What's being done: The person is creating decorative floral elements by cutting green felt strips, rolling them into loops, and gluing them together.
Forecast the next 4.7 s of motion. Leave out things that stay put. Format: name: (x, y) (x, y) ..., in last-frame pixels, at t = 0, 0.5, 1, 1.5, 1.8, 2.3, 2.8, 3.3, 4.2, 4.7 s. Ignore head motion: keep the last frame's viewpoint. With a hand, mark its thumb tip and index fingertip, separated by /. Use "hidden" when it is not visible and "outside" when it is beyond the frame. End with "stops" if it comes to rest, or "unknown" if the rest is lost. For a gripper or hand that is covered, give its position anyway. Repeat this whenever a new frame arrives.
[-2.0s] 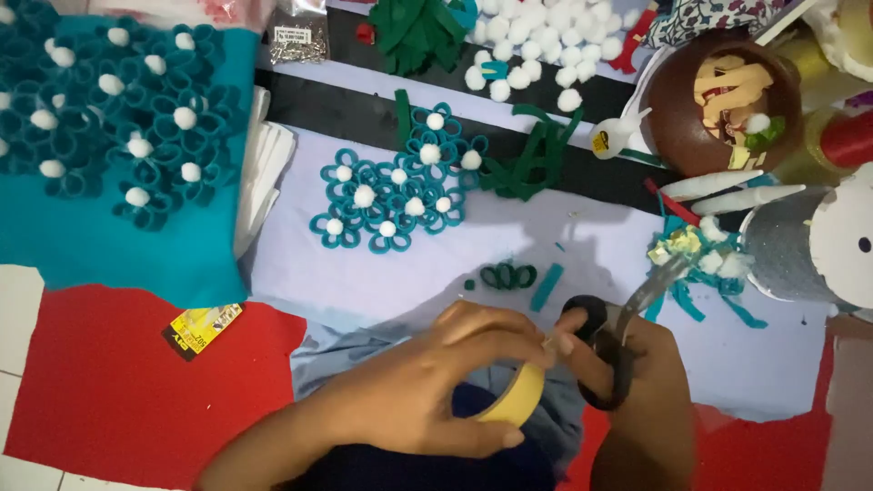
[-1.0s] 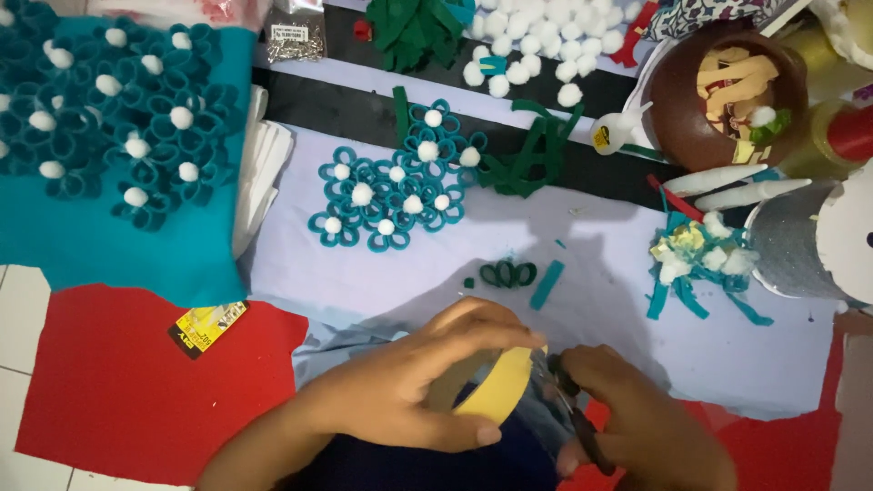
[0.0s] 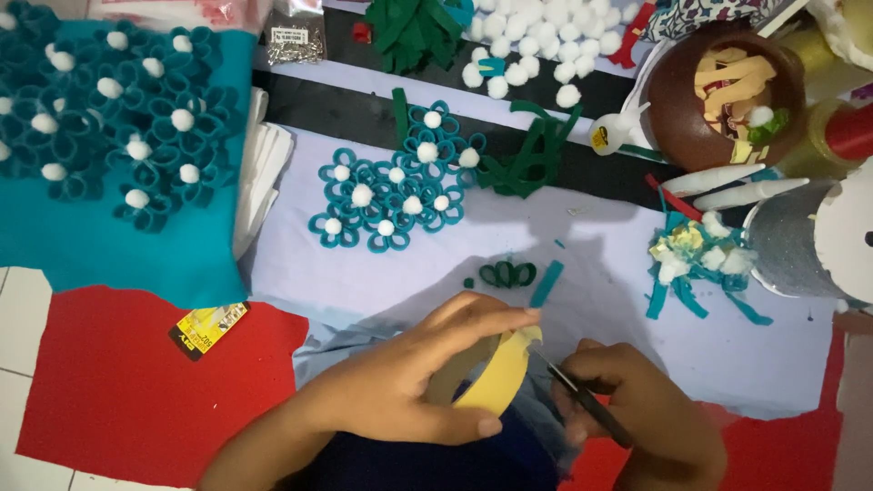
roll of yellow tape: (483, 372) (482, 362) (414, 300) (422, 296) stops
black-handled scissors: (569, 385) (567, 359) (547, 344) (540, 364) (646, 290) (636, 273) stops
teal felt strip: (546, 285) (546, 285) (546, 285) (546, 285) (546, 285) (558, 292) (551, 363) (541, 376) (545, 362) (543, 402)
small piece of yellow tape: (532, 333) (552, 298) (512, 323) (503, 351) (488, 293) (475, 280) (518, 272) (525, 291) (540, 312) (542, 351)
left hand: (491, 429)/(534, 320) (486, 427)/(512, 290) (467, 356)/(447, 262) (491, 353)/(497, 342) (467, 348)/(486, 289) (476, 351)/(468, 265) (527, 364)/(510, 260) (529, 370)/(520, 276) (530, 390)/(535, 297) (521, 411)/(543, 338)
right hand: (566, 436)/(560, 415) (566, 398)/(549, 384) (545, 384)/(578, 330) (559, 409)/(567, 351) (618, 343)/(674, 303) (551, 315)/(548, 290) (536, 398)/(543, 377) (527, 425)/(528, 397) (542, 392)/(547, 382) (549, 369)/(556, 358)

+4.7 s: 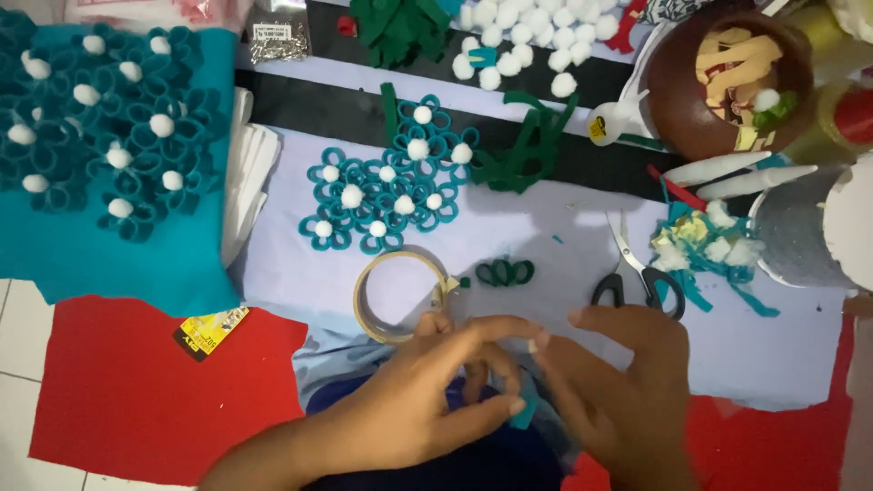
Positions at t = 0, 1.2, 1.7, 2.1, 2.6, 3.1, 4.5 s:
black-handled scissors: (632, 265) (632, 265) (632, 265) (632, 265) (632, 265) (632, 265) (592, 347)
teal felt strip: (524, 406) (539, 367) (521, 352) (526, 359) (512, 339) (514, 301) (514, 301)
small piece of yellow tape: (535, 345) (583, 335) (568, 366) (552, 364) (568, 346) (548, 338) (532, 312)
left hand: (509, 410)/(533, 333) (520, 379)/(527, 360) (514, 370)/(520, 348) (522, 378)/(524, 360) (510, 358)/(513, 343) (531, 370)/(527, 331) (523, 322)/(508, 328)
right hand: (544, 362)/(550, 351) (555, 381)/(601, 328) (575, 382)/(589, 355) (552, 369)/(570, 366) (575, 379)/(575, 342) (595, 379)/(564, 343) (594, 370)/(593, 330)

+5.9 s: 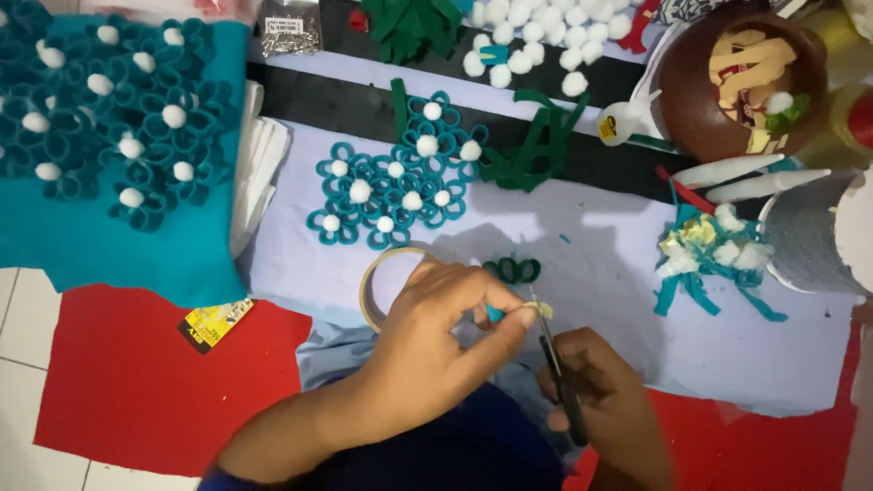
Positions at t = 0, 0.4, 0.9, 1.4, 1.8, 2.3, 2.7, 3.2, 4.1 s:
black-handled scissors: (552, 357) (550, 351) (558, 349) (555, 364) (550, 378) (634, 263) stops
teal felt strip: (494, 312) (495, 312) (492, 230) (468, 210) (468, 210) (468, 210) (458, 205) (472, 274) (518, 316)
small piece of yellow tape: (539, 310) (531, 304) (521, 264) (546, 307) (545, 329) (425, 228) (420, 220) (452, 245) (513, 292)
small piece of yellow tape: hidden (544, 299) (530, 323) (518, 345) (475, 301) (390, 214) (394, 217) (401, 220) (485, 281)
left hand: (528, 326)/(515, 331) (524, 322)/(517, 320) (499, 324)/(507, 277) (487, 339)/(538, 302) (503, 363)/(538, 324) (412, 285)/(388, 208) (416, 288)/(401, 218) (437, 297)/(405, 219) (503, 353)/(495, 277)
right hand: (545, 418)/(553, 366) (535, 404)/(547, 364) (556, 400)/(585, 336) (580, 419)/(583, 350) (557, 435)/(567, 368) (618, 321)/(660, 285) (482, 231)/(479, 205) (492, 312)/(484, 288) (541, 351)/(545, 322)

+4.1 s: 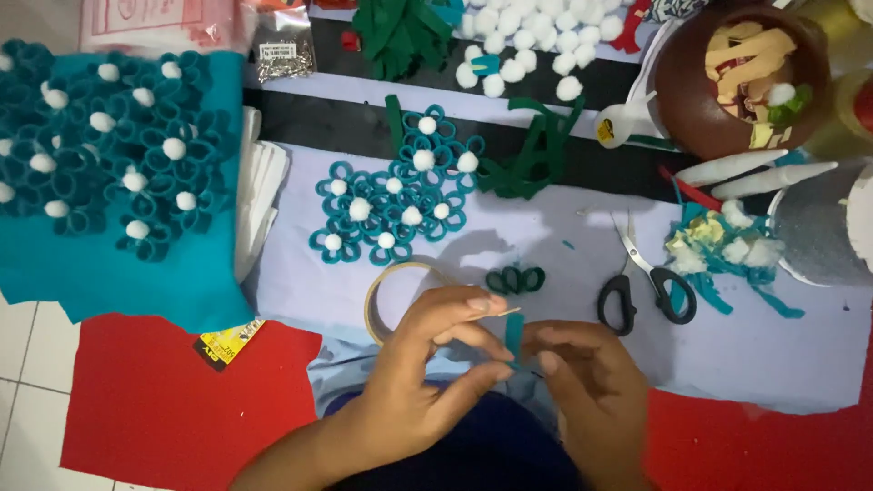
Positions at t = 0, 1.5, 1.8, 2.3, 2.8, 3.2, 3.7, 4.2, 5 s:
teal felt strip: (513, 338) (522, 375) (524, 376) (519, 377) (524, 369) (523, 385) (528, 386) (522, 383) (513, 369)
small piece of yellow tape: (507, 312) (522, 327) (525, 326) (528, 320) (530, 333) (531, 341) (556, 354) (572, 367) (549, 395)
small piece of yellow tape: (479, 303) hidden hidden hidden hidden (505, 320) (507, 317) (502, 317) (491, 321)
left hand: (501, 375)/(488, 299) (506, 388)/(507, 309) (507, 390)/(510, 309) (506, 381)/(514, 308) (509, 384)/(497, 296) (507, 396)/(503, 312) (510, 398)/(506, 309) (516, 401)/(500, 302) (504, 381)/(489, 305)
right hand: (545, 367)/(548, 337) (535, 392)/(556, 365) (532, 388)/(551, 361) (527, 392)/(551, 362) (537, 386)/(568, 361) (559, 368)/(569, 332) (571, 361)/(581, 349) (531, 400)/(541, 388) (547, 412)/(564, 391)

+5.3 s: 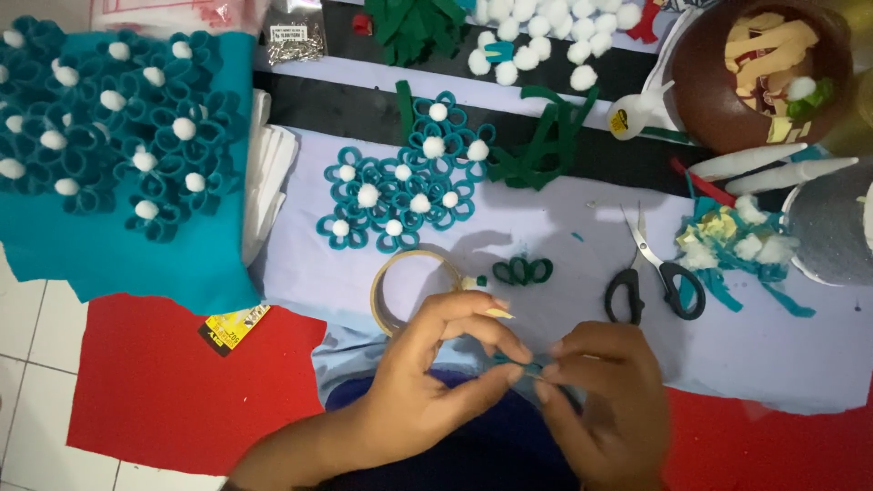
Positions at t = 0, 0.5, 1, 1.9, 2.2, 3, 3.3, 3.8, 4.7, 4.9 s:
teal felt strip: (522, 367) (517, 364) (528, 368) (534, 372) (534, 369) (545, 379) (555, 336) (556, 328) hidden hidden
small piece of yellow tape: (498, 312) (501, 324) (499, 326) (514, 333) (514, 333) (509, 317) (507, 310) (515, 312) (455, 302) (455, 300)
left hand: (512, 374)/(498, 300) (511, 377)/(500, 313) (508, 375)/(496, 318) (522, 383)/(517, 323) (522, 381)/(514, 324) (524, 379)/(525, 358) (508, 364)/(504, 307) (511, 401)/(522, 308) (453, 339)/(458, 300) (449, 336)/(453, 301)
right hand: (535, 388)/(553, 372) (537, 373)/(581, 348) (532, 373)/(545, 348) (539, 382)/(542, 353) (538, 382)/(546, 356) (540, 385)/(540, 364) (559, 351)/(571, 343) (554, 340)/(577, 333) (560, 313)/(565, 285) (555, 313)/(565, 292)

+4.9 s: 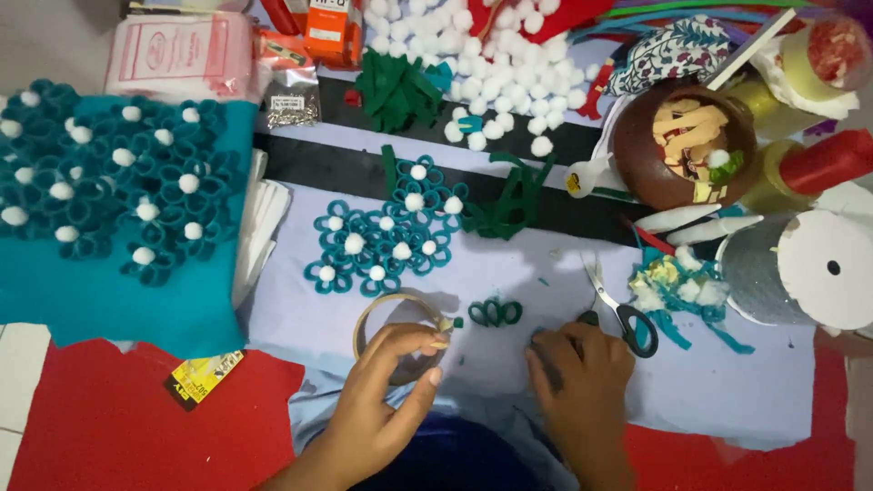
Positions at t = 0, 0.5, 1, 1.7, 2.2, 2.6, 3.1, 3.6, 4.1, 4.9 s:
black-handled scissors: (607, 301) (607, 301) (607, 301) (607, 301) (607, 301) (607, 301) (607, 301) (608, 305) (609, 309) (597, 318)
teal felt strip: hidden hidden (524, 332) (571, 310) (556, 322) (532, 329) stops
small piece of yellow tape: (439, 345) (449, 342) (450, 348) (491, 346) (471, 330) (478, 333) (487, 337) (497, 341) hidden hidden
left hand: (434, 379)/(437, 346) (444, 381)/(449, 342) (445, 383)/(450, 345) (481, 388)/(492, 346) (463, 370)/(472, 335) (488, 334)/(504, 291) (500, 347)/(508, 290) (487, 359)/(494, 340) (434, 351)/(416, 303) (441, 376)/(420, 300)
right hand: (528, 358)/(536, 338) (511, 344)/(516, 329) (513, 363)/(532, 332) (580, 334)/(585, 314) (546, 342)/(565, 315) (536, 350)/(540, 321) (530, 354)/(542, 322) (594, 349)/(635, 320) (599, 348)/(628, 320) (592, 356)/(625, 331)

